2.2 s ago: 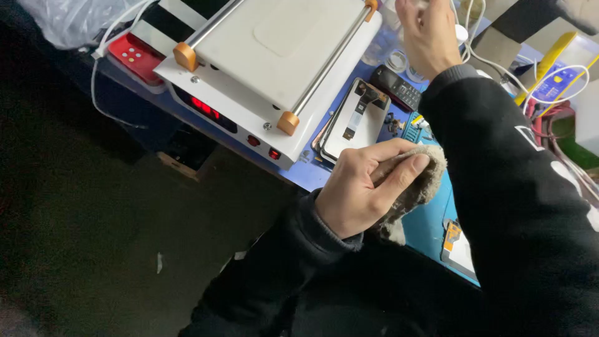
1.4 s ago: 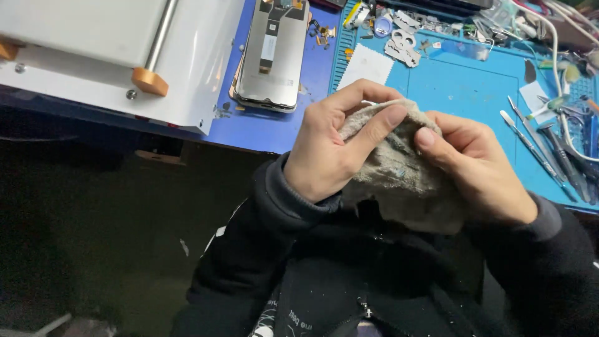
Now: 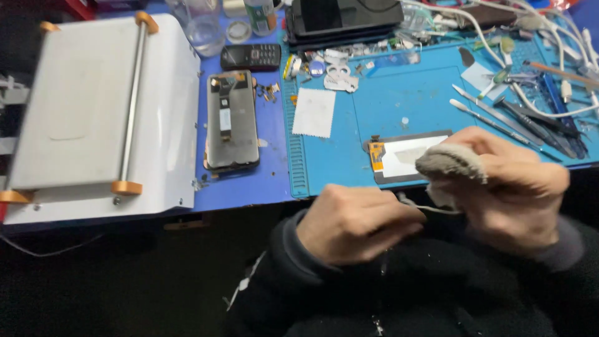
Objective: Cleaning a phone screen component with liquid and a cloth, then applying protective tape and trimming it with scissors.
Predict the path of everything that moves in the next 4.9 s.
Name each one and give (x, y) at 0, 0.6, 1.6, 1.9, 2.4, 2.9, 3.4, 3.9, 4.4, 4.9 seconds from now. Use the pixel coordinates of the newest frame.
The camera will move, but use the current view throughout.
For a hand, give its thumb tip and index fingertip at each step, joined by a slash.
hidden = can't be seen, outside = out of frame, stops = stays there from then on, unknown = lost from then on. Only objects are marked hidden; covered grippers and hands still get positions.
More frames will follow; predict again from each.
grey cleaning rag: (451, 168) (424, 182) (404, 187) (404, 186) (403, 185) (401, 186) (394, 184) (398, 176) (413, 189) (413, 187)
phone screen panel with orange flex connector: (412, 156) (411, 159) (408, 164) stops
left hand: (414, 229)/(414, 220) (365, 213)/(374, 164) (374, 204)/(374, 182) (375, 206)/(375, 185) (378, 206)/(373, 189) stops
right hand: (448, 178)/(437, 164) (436, 194)/(419, 178) (427, 200)/(406, 187) (423, 199)/(404, 187) (423, 197)/(406, 184) (424, 199)/(406, 186) (413, 200)/(396, 185) (412, 195)/(401, 182) (435, 203)/(415, 190) (437, 201)/(419, 189)

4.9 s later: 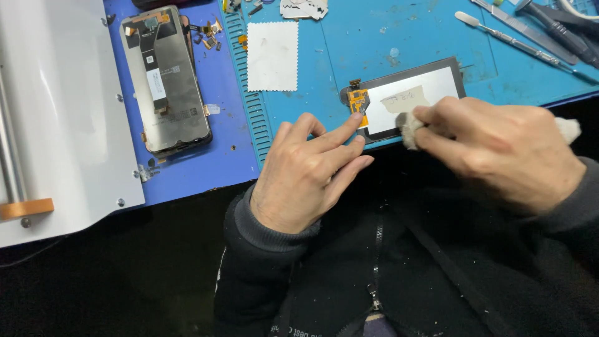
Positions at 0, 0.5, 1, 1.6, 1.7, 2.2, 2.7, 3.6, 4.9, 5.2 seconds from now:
grey cleaning rag: (414, 128) (397, 133) (436, 129) (445, 121) (432, 125) (437, 122) (438, 123) (422, 126) (427, 131) (421, 129)
phone screen panel with orange flex connector: (406, 100) (409, 101) (409, 103) (407, 103) (409, 102) (405, 104) (403, 104) (399, 105) (399, 108) (396, 109)
right hand: (445, 142)/(421, 130) (424, 147)/(404, 132) (462, 142)/(440, 130) (472, 138)/(431, 123) (451, 135)/(422, 126) (458, 134)/(423, 125) (467, 137)/(425, 125) (445, 135)/(418, 128) (454, 145)/(421, 135) (441, 140)/(422, 129)

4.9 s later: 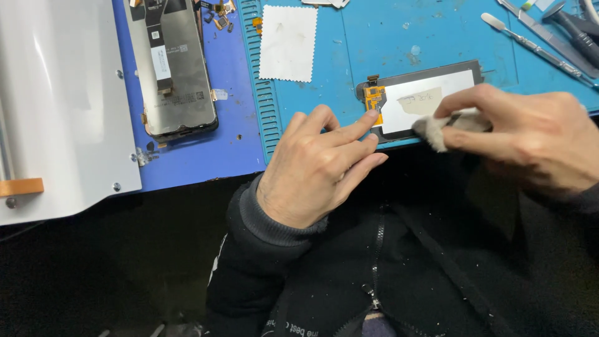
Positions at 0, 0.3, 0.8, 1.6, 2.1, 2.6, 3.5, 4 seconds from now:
grey cleaning rag: (445, 127) (440, 125) (436, 126) (467, 127) (443, 135) (448, 117) (506, 115) (505, 114)
phone screen panel with orange flex connector: (424, 101) (421, 102) (428, 97) (439, 100) (438, 100) (436, 101) (441, 98) (442, 98)
left hand: (380, 162)/(371, 146) (380, 163)/(371, 145) (382, 162)/(376, 144) (385, 162)/(382, 143) stops
right hand: (472, 143)/(438, 131) (459, 138)/(440, 125) (470, 142)/(440, 128) (502, 147)/(473, 128) (475, 150)/(448, 136) (474, 131)/(452, 112) (539, 137)/(514, 109) (540, 134)/(519, 106)

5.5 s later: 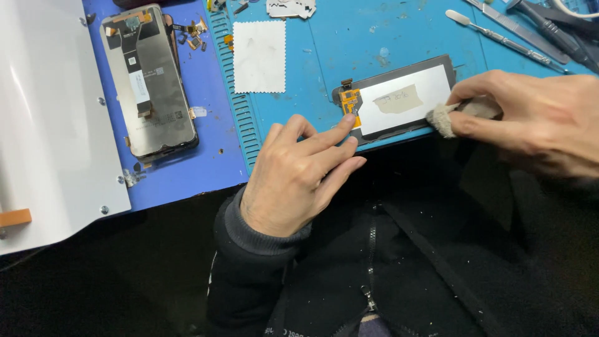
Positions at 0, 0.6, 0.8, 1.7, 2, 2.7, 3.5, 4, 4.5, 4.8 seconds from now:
grey cleaning rag: (457, 115) (457, 115) (440, 119) (490, 104) (457, 115) (458, 89) (426, 80) (464, 63) (375, 108) (392, 110)
right hand: (496, 135)/(441, 116) (503, 136)/(445, 116) (481, 136)/(442, 118) (496, 117)/(481, 107) (491, 131)/(463, 112) (492, 115)/(459, 91) (467, 95)/(445, 76) (490, 80)/(465, 63) (411, 121)/(387, 104) (422, 129)/(398, 116)

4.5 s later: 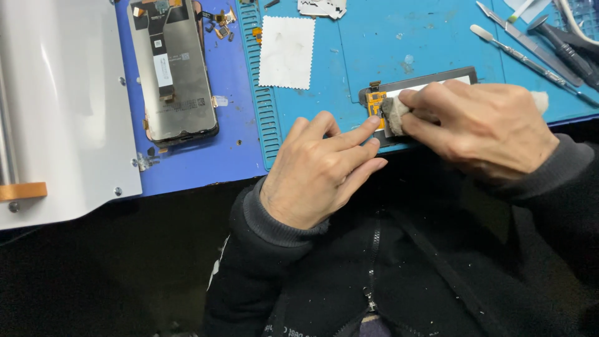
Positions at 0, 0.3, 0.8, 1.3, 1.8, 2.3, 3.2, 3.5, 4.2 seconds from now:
grey cleaning rag: (400, 115) (416, 118) (398, 153) (385, 116) (388, 107) (454, 77) (517, 78) (503, 85) (519, 98)
phone screen panel with orange flex connector: (422, 106) (423, 101) (422, 103) (408, 106) (403, 105) (406, 107) (409, 108) (416, 108) (431, 106)
left hand: (380, 167)/(374, 147) (379, 164)/(372, 146) (378, 165)/(371, 148) (371, 166)/(351, 155) (369, 168)/(347, 158) (370, 167)/(348, 159) (371, 167)/(356, 151) (374, 165)/(364, 147) (376, 167)/(377, 141)
right hand: (434, 132)/(412, 112) (445, 141)/(424, 125) (443, 169)/(414, 151) (419, 127)/(403, 116) (437, 122)/(401, 110) (478, 96)/(444, 85) (512, 115)/(510, 92) (511, 117)/(490, 93) (524, 132)/(509, 111)

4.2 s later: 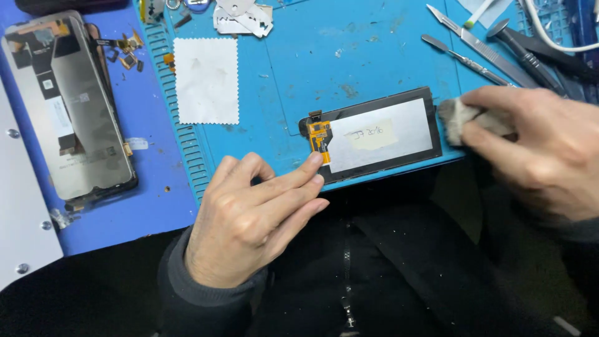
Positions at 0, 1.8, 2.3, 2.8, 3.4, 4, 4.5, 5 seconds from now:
grey cleaning rag: (466, 122) outside outside outside stops
phone screen panel with orange flex connector: (373, 136) (385, 130) (398, 129) (395, 117) (389, 117) (385, 122) (390, 131) (417, 168)
left hand: (319, 207)/(316, 180) (323, 193)/(320, 178) (336, 192)/(334, 157) (350, 153)/(336, 77) (363, 155)/(318, 64) (361, 157)/(332, 62) (325, 114)/(337, 77) (346, 192)/(358, 171)
right hand: (480, 146)/(463, 123) (565, 75)/(594, 37) (581, 3)/outside (436, 110)/(432, 90) (437, 85)/(449, 71) (466, 69)/(473, 40) (438, 101)/(442, 66) (480, 137)/(478, 119)

